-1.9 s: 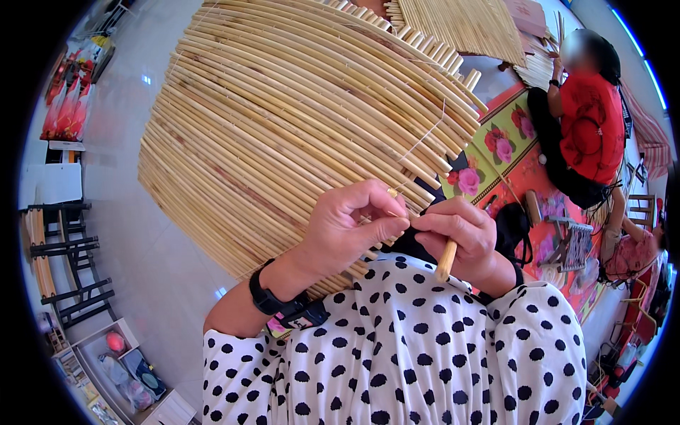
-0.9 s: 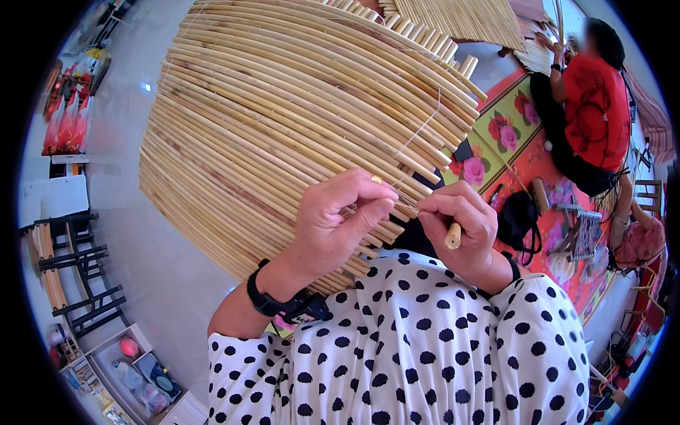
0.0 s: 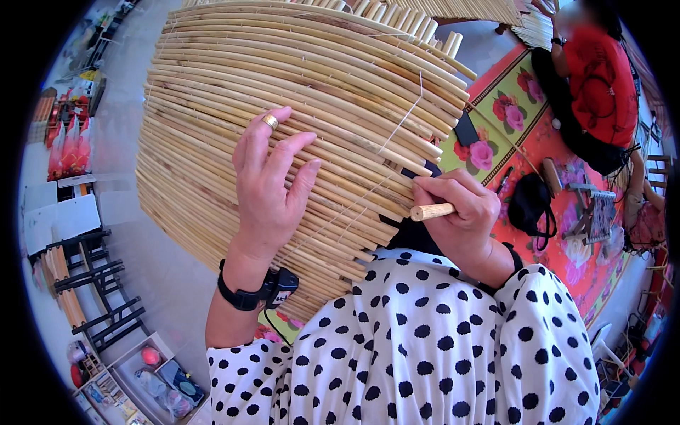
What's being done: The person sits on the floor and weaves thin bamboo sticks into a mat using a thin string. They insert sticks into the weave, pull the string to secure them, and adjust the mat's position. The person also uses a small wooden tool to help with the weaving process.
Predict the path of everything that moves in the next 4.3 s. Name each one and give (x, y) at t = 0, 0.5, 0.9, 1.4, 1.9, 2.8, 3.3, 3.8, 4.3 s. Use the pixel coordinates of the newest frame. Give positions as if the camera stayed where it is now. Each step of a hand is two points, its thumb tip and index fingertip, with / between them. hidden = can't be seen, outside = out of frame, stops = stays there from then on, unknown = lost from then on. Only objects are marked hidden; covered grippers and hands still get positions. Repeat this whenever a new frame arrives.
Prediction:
woven bamboo stick mat: (289, 138) (282, 127) (272, 151) (269, 164) (252, 130) (270, 144) (268, 130) (188, 149) (272, 121)
single bamboo stick: (448, 208) (488, 183) (486, 158) (473, 196) (521, 158) (460, 129) (358, 67) (312, 73) (294, 59)
metal needle with thin string: (407, 176) (438, 156) (441, 141) (423, 183) (440, 137) (364, 139) (283, 96) (241, 111) (209, 127)
left hand: (316, 161)/(310, 138) (361, 260)/(359, 189) (344, 269)/(368, 222) (277, 248)/(277, 208) (224, 164)/(219, 140) (268, 143)/(242, 141) (280, 116)/(253, 109) (216, 134)/(211, 116) (187, 128)/(185, 115)
right hand: (419, 189)/(425, 185) (452, 166)/(456, 165) (454, 142)/(459, 140) (448, 177)/(458, 175) (481, 139)/(485, 141) (407, 126)/(410, 135) (315, 84)/(314, 88) (270, 90)/(276, 96) (259, 89)/(290, 67)

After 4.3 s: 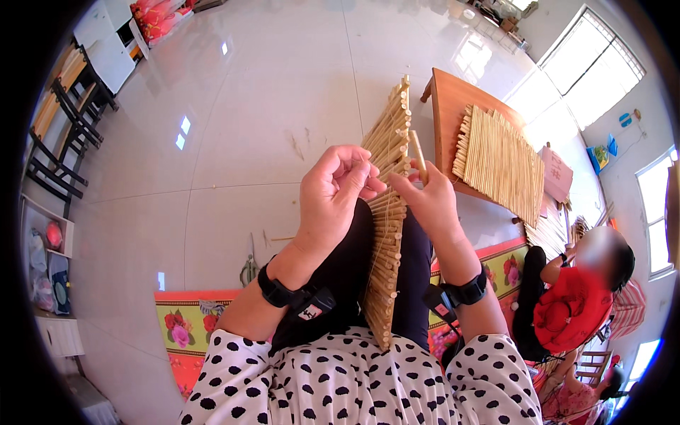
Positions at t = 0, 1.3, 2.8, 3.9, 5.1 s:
woven bamboo stick mat: (387, 202) (397, 196) (405, 211) (407, 204) (401, 180)
single bamboo stick: (425, 178) (428, 238) (457, 197) (452, 193) (457, 201)
left hand: (364, 162)/(366, 152) (388, 218)/(393, 211) (390, 189)/(393, 184) (402, 190)/(402, 186) (406, 196)/(407, 190)
right hand: (396, 176)/(412, 177) (417, 229)/(428, 208) (422, 193)/(433, 164) (421, 189)/(433, 179) (430, 194)/(435, 193)

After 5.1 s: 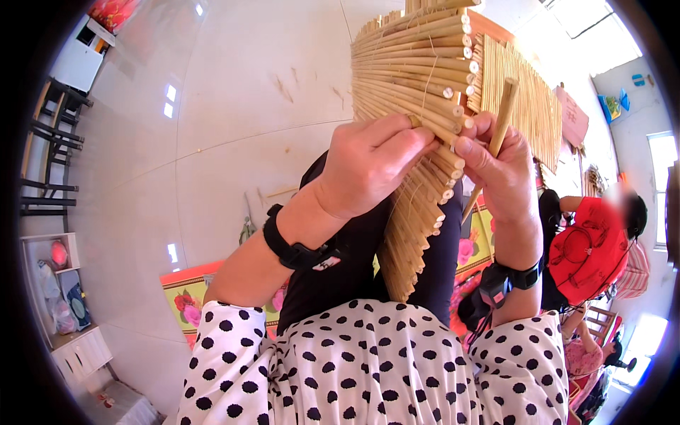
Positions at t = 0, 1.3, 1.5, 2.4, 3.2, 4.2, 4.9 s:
single bamboo stick: (493, 152) (493, 153) (497, 158) (502, 168) (501, 176) (492, 201) (488, 219)
left hand: (421, 141)/(423, 135) (423, 155)/(430, 143) (416, 151)/(427, 142) (420, 137)/(423, 133) (418, 139)/(427, 132) (412, 147)/(416, 135) (413, 145)/(420, 134)
right hand: (457, 140)/(462, 139) (459, 137)/(456, 141) (457, 142)/(455, 146) (468, 149)/(458, 152) (454, 165)/(451, 155) (445, 177)/(448, 163) (432, 197)/(444, 164)

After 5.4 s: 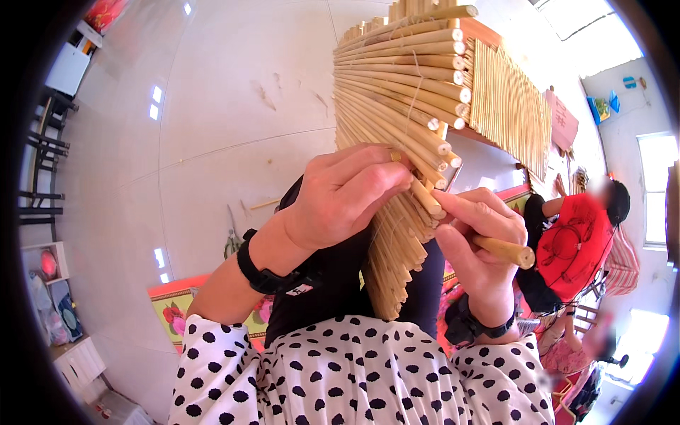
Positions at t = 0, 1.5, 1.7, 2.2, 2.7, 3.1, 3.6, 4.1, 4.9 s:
woven bamboo stick mat: (398, 140) (391, 132) (391, 133) (388, 136) (393, 136) (392, 133) (396, 135) (400, 130) (376, 134)
single bamboo stick: (483, 243) (543, 235) (551, 257) (567, 272) (571, 280) (572, 271) (571, 285) (573, 290) (573, 282)
left hand: (397, 176)/(402, 168) (397, 193)/(404, 166) (396, 191)/(405, 165) (405, 201)/(421, 173) (417, 208)/(435, 176) (415, 226)/(450, 187) (418, 232)/(453, 190) (421, 232)/(453, 190) (390, 206)/(407, 179)
right hand: (433, 229)/(438, 193) (524, 224)/(526, 193) (518, 234)/(520, 206) (518, 232)/(523, 205) (521, 235)/(524, 206) (525, 241)/(530, 210) (524, 244)/(526, 207) (523, 240)/(525, 207) (550, 244)/(554, 225)

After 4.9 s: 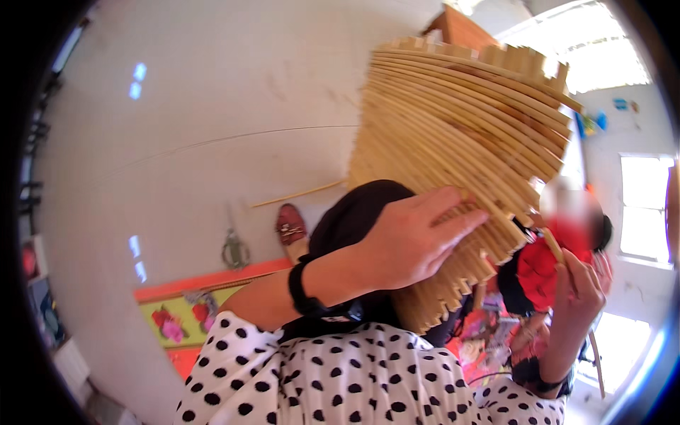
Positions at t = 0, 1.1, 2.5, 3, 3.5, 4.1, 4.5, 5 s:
woven bamboo stick mat: (452, 165) (481, 211) (359, 190) (348, 181) (321, 189) (294, 177) (287, 176) (287, 173)
single bamboo stick: (579, 297) (504, 280) (439, 268) hidden hidden (415, 283) (411, 274) (415, 274)
left hand: (455, 233)/(480, 214) (475, 271)/(473, 196) (296, 102)/(288, 101) (269, 86)/(272, 90) (223, 101)/(229, 88) (223, 59)/(217, 58) (205, 59)/(206, 57) (210, 55)/(209, 54)
right hand: (565, 268)/(569, 254) (495, 235)/(493, 235) (431, 253)/(426, 258) (433, 254)/(428, 260) (426, 251)/(423, 255) (408, 255)/(405, 260) (406, 248)/(412, 250) (410, 253)/(414, 254)

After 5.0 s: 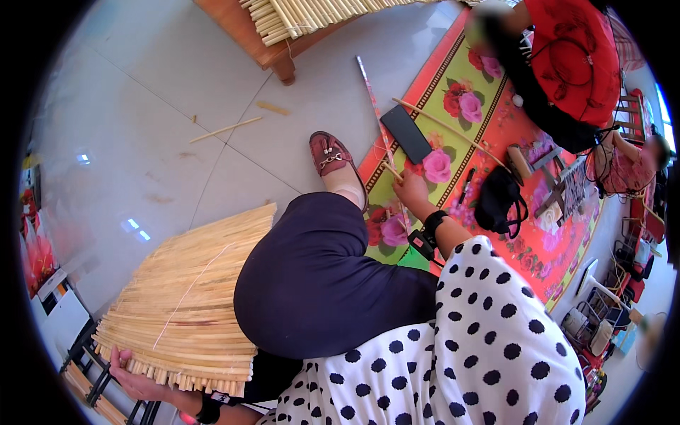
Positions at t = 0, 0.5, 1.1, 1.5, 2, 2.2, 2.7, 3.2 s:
woven bamboo stick mat: (191, 303) (190, 303) (206, 311) (195, 317) (184, 336) (188, 340) (171, 349) (124, 329)
left hand: (112, 369)/(110, 347) (109, 369)/(108, 346) (118, 376)/(116, 350) (131, 394)/(130, 349) (139, 413)/(142, 369) (142, 418)/(146, 375) (137, 408)/(143, 370) (66, 339)/(87, 310)
right hand: (396, 184)/(402, 180) (407, 178)/(411, 178) (395, 198)/(401, 198) (360, 214)/(366, 214) (302, 234)/(309, 232) (263, 252)/(271, 249) (228, 275)/(236, 271) (228, 248)/(238, 245)

